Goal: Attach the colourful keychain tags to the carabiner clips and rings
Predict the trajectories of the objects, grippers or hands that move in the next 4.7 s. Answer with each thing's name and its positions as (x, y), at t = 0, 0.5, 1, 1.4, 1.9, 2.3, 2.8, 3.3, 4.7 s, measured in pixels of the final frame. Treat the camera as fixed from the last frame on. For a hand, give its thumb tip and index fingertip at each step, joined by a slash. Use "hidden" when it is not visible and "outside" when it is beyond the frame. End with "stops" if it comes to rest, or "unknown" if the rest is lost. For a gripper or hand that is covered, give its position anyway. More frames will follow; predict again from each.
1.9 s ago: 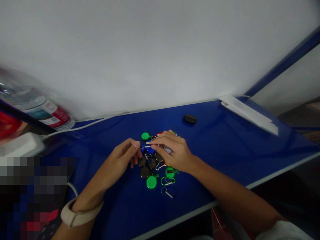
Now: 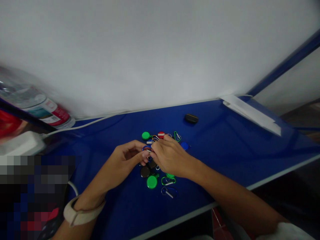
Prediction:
blue badge reel with metal clip: hidden hidden (141, 148) (141, 148) (141, 148) (141, 149) (135, 143) (146, 147) (147, 153)
left hand: (151, 153)/(151, 155) (154, 158)/(152, 157) (136, 141)/(133, 139) (145, 149)/(141, 151) (139, 143)/(140, 142) (142, 153)/(145, 144) (135, 140)/(139, 136) (149, 145)/(148, 145) (148, 145)/(151, 160)
right hand: (150, 152)/(153, 153) (149, 152)/(154, 153) (151, 147)/(152, 145) (149, 153)/(148, 149) (150, 149)/(152, 150) (150, 147)/(152, 149) (151, 147)/(152, 149) (149, 153)/(152, 158) (151, 150)/(155, 157)

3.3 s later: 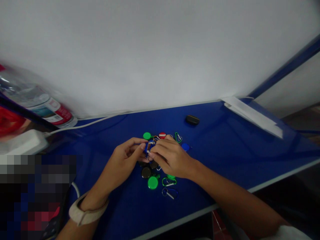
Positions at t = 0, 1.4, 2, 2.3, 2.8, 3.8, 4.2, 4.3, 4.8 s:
blue badge reel with metal clip: (147, 147) (148, 153) (125, 138) (121, 136) (124, 140) (127, 145) (128, 147) stops
blue carabiner clip: (151, 146) hidden hidden hidden hidden (148, 156) stops
red badge reel with key ring: (126, 155) (126, 155) (126, 155) (126, 155) (126, 155) hidden hidden hidden (115, 156)
left hand: (151, 145)/(150, 145) (150, 145)/(153, 161) (124, 132)/(130, 133) (119, 131)/(125, 131) (126, 133)/(130, 135) (129, 139)/(128, 138) (135, 149)/(136, 142) (126, 146)/(131, 142) (114, 160)/(121, 151)
right hand: (150, 153)/(153, 158) (152, 150)/(156, 158) (145, 158)/(144, 156) (135, 177)/(134, 166) (147, 155)/(143, 154) (164, 137)/(163, 139) (162, 139)/(161, 141) (162, 139)/(161, 141) (159, 142)/(161, 145)

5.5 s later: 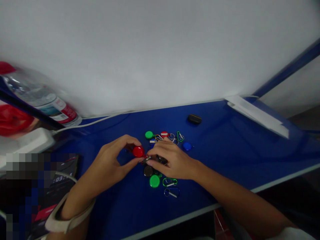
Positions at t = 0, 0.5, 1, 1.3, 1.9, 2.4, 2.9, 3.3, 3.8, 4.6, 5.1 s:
red badge reel with key ring: (138, 151) (136, 154) (141, 156) (142, 154) (140, 154) (140, 153) (132, 152) (144, 152) (140, 155) (137, 146) (142, 145)
left hand: (141, 156)/(140, 148) (142, 157)/(144, 153) (147, 157)/(149, 159) (149, 154)/(151, 157) (148, 153)/(149, 156) (148, 152)/(149, 155) (145, 148)/(141, 158) (152, 153)/(151, 162) (151, 152)/(149, 161) (144, 145)/(147, 146) (144, 141)/(147, 143)
right hand: (147, 163)/(148, 159) (152, 153)/(150, 153) (155, 151)/(151, 153) (155, 153)/(150, 153) (151, 156)/(149, 149) (152, 151)/(151, 153) (153, 154)/(152, 157) (153, 150)/(152, 151) (154, 147)/(155, 152) (157, 142)/(154, 145) (148, 157)/(147, 148)

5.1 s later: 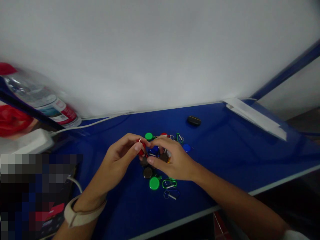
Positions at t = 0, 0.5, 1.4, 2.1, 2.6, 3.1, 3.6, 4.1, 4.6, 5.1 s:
blue badge reel with metal clip: (131, 147) (131, 147) (131, 147) (125, 134) (129, 140) (135, 147) (139, 146) stops
red badge reel with key ring: (142, 147) (153, 150) (115, 150) hidden hidden hidden hidden hidden hidden hidden
left hand: (144, 143)/(148, 144) (156, 157)/(156, 154) (127, 147)/(123, 142) (124, 135)/(127, 126) (131, 135)/(131, 134) (140, 140)/(140, 142) (145, 146)/(144, 140) stops
right hand: (148, 158)/(147, 149) (160, 143)/(157, 148) (163, 137)/(163, 143) (165, 135)/(164, 143) (172, 126)/(173, 134) (175, 122)/(178, 131) (175, 122)/(178, 131) (174, 129)/(174, 133) (174, 135)/(173, 137) (174, 131)/(173, 134)

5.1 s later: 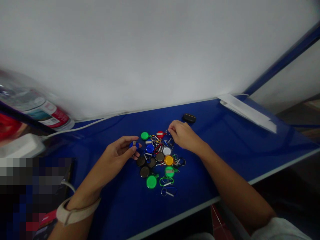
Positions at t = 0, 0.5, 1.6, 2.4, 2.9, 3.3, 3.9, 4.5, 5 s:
blue badge reel with metal clip: (134, 146) (132, 146) (136, 148) (134, 146) (131, 145) (132, 146) (143, 159) (140, 157) (142, 155)
left hand: (141, 147)/(139, 139) (140, 146)/(139, 141) (140, 144)/(138, 142) (142, 147)/(138, 143) (139, 146)/(137, 143) (141, 146)/(141, 144) (148, 154)/(153, 157) (145, 150)/(147, 153) (146, 150)/(150, 148)
right hand: (169, 129)/(169, 132) (169, 125)/(169, 127) (168, 132)/(167, 132) (169, 131)/(169, 133) (148, 151)/(146, 144) (147, 153)/(148, 152) (148, 146)/(148, 152) (145, 156)/(148, 154) (148, 151)/(151, 153)

